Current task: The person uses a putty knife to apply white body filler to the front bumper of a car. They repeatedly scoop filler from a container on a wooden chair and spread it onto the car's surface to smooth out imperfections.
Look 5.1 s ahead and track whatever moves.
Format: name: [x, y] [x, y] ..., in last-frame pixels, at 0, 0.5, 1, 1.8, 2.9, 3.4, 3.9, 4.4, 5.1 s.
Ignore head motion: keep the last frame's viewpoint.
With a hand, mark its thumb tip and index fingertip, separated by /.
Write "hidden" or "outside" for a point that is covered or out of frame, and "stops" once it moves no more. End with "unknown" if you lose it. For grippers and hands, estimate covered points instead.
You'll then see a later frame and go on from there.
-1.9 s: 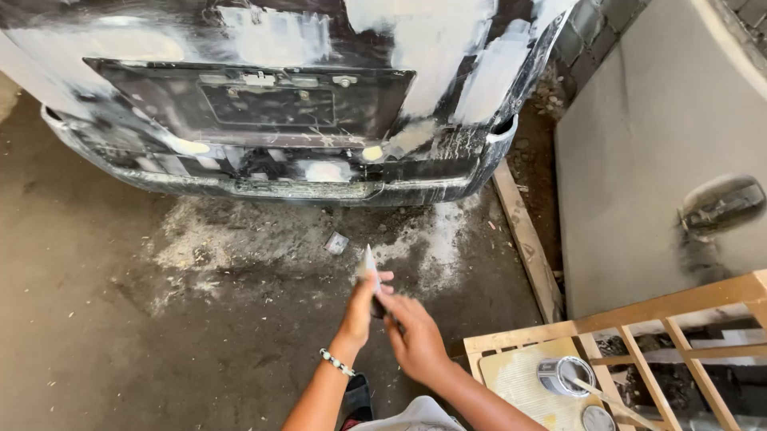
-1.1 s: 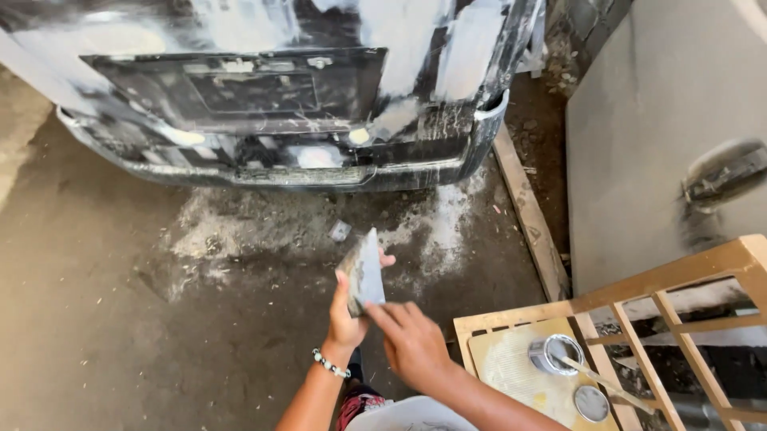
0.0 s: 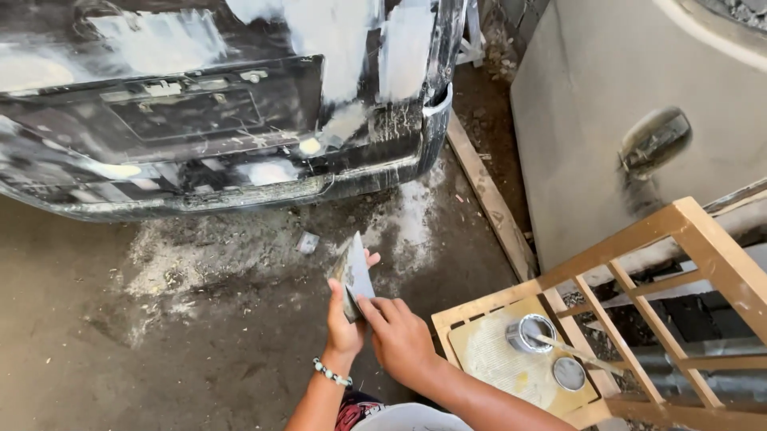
metal putty spreader: [354, 273] [353, 274] [352, 270] [317, 279] [337, 269] [423, 298] [465, 302] [456, 311] [467, 305]
metal putty spreader: [355, 304] [354, 303] [350, 282] [345, 256] [377, 273] [453, 297] [502, 385] [506, 366] [505, 352]
wooden stir stick: [578, 353] [578, 353] [578, 353] [578, 353] [578, 353] [578, 353] [578, 353] [537, 321] [551, 314]
left hand: [329, 280]/[360, 251] [332, 280]/[360, 254] [352, 283]/[360, 255] [305, 264]/[314, 262] [322, 264]/[329, 279] [416, 295]/[418, 306] [463, 297]/[459, 293] [455, 301]/[453, 302] [464, 296]/[462, 299]
right hand: [378, 328]/[361, 296] [376, 330]/[359, 298] [373, 322]/[359, 290] [342, 217]/[337, 231] [383, 229]/[383, 244] [454, 290]/[457, 299] [531, 368]/[521, 366] [525, 336]/[525, 338] [533, 326]/[533, 328]

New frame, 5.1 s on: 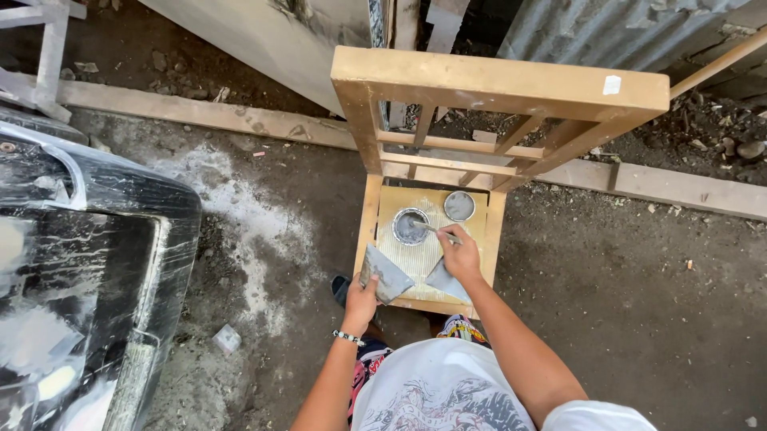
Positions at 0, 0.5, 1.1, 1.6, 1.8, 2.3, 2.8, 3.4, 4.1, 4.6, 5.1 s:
metal putty spreader: [385, 274] [383, 269] [383, 270] [379, 261] [377, 252] [380, 244] [392, 242] [392, 237] [384, 247] [390, 260] [319, 303]
metal putty spreader: [445, 280] [449, 303] [441, 279] [461, 290] [465, 291] [471, 292] [470, 318] [477, 320] [450, 306] [423, 267] [374, 345]
wooden stir stick: [436, 231] [428, 252] [432, 230] [445, 236] [450, 236] [455, 238] [448, 255] [454, 264] [464, 250] stops
left hand: [374, 274]/[376, 273] [375, 271]/[370, 267] [375, 271]/[373, 269] [362, 258]/[370, 258] [359, 247]/[367, 249] [362, 239]/[368, 240] [369, 234]/[377, 233] [368, 229]/[377, 227] [361, 236]/[370, 236] [364, 246]/[376, 246] [282, 313]/[294, 299]
right hand: [437, 234]/[440, 234] [428, 261]/[429, 257] [435, 232]/[437, 230] [458, 239]/[455, 237] [462, 239]/[458, 237] [468, 241]/[463, 239] [460, 261]/[458, 256] [457, 273]/[456, 263] [445, 258]/[444, 278] [427, 262]/[420, 252] [381, 321]/[377, 317]

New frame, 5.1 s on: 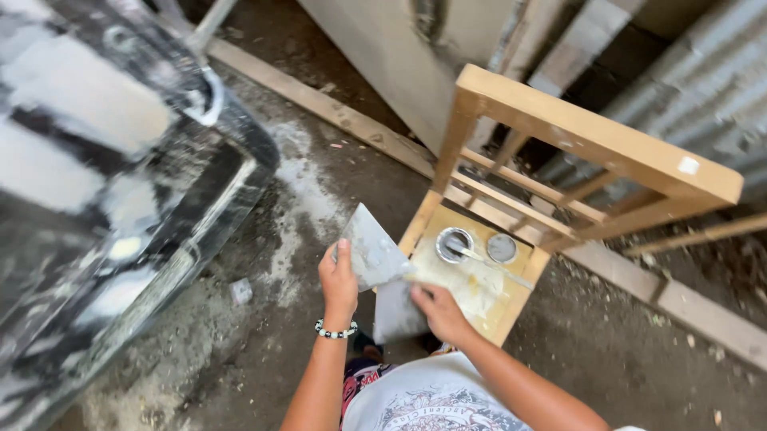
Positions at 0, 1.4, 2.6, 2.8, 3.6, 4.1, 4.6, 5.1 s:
metal putty spreader: [372, 250] outside outside outside outside outside outside outside
metal putty spreader: [397, 311] outside outside outside outside outside outside outside
left hand: [342, 242]/[351, 241] outside outside outside outside outside outside outside
right hand: [413, 291]/[406, 290] outside outside outside/[350, 427] outside outside outside outside

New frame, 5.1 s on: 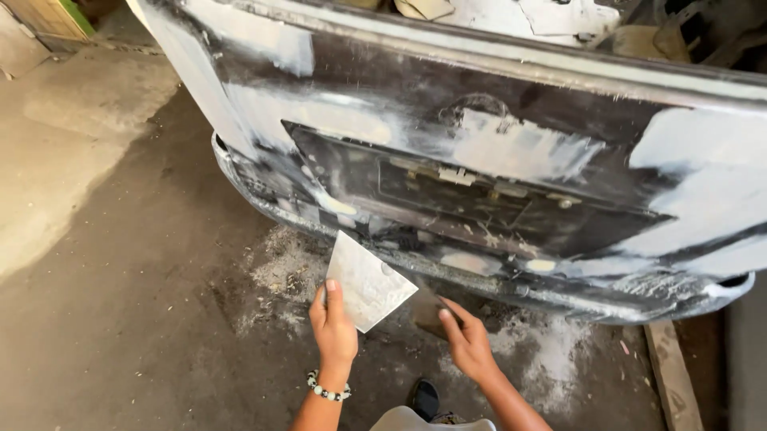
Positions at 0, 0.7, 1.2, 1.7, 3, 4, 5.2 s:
metal putty spreader: [366, 284] [400, 242] [395, 233] [391, 225] [382, 202] [386, 207] [375, 202]
metal putty spreader: [430, 311] [429, 237] [411, 247] [492, 140] [496, 145] [465, 186] [459, 180]
left hand: [329, 278]/[350, 281] [386, 250]/[396, 246] [379, 236]/[389, 231] [366, 220]/[382, 223] [355, 195]/[372, 193] [359, 198]/[377, 195] [348, 195]/[366, 195]
right hand: [442, 312]/[438, 299] [438, 263]/[434, 233] [426, 269]/[415, 240] [480, 169]/[476, 135] [477, 168]/[475, 140] [454, 207]/[448, 178] [442, 201]/[434, 172]

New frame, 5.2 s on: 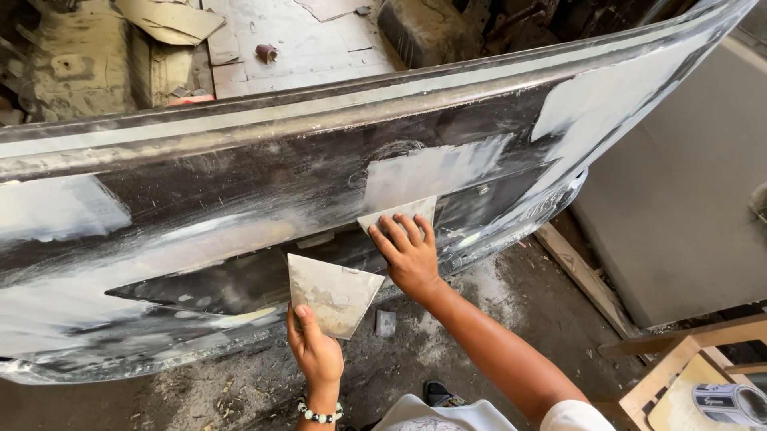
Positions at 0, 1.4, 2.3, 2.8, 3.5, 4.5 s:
metal putty spreader: [332, 295] [388, 299] [367, 299] [373, 292] [386, 285] [408, 272]
metal putty spreader: [399, 219] [439, 230] [448, 170] [429, 213] [473, 161] [490, 155]
left hand: [299, 308]/[315, 292] [384, 321]/[382, 300] [358, 314]/[358, 295] [362, 306]/[363, 291] [371, 299]/[374, 290] [393, 287]/[396, 275]
right hand: [393, 247]/[372, 226] [454, 242]/[445, 218] [444, 210]/[426, 173] [427, 238]/[409, 217] [460, 195]/[450, 164] [477, 185]/[470, 157]

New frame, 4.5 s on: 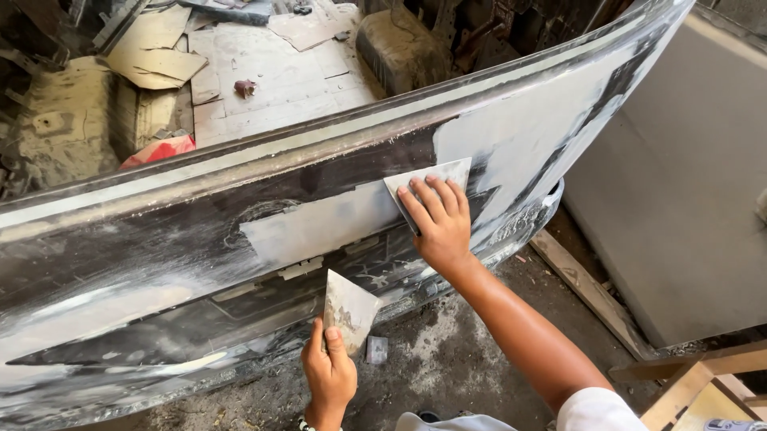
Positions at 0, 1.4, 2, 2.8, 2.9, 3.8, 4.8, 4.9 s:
metal putty spreader: [350, 309] [352, 307] [354, 305] [347, 304] [349, 303] [336, 312] stops
metal putty spreader: [427, 184] [413, 196] [410, 227] [411, 201] [412, 209] [397, 202] [394, 235] [392, 239]
left hand: [330, 327]/[339, 311] [334, 322]/[343, 310] [335, 322]/[343, 310] [329, 321]/[336, 306] [329, 319]/[336, 306] [317, 331]/[327, 323] [309, 329]/[321, 322] [309, 328]/[322, 318]
right hand: [419, 215]/[403, 188] [412, 233]/[388, 203] [410, 254]/[388, 234] [408, 234]/[386, 208] [408, 242]/[385, 218] [397, 236]/[376, 209] [385, 258]/[371, 239] [386, 263]/[373, 243]

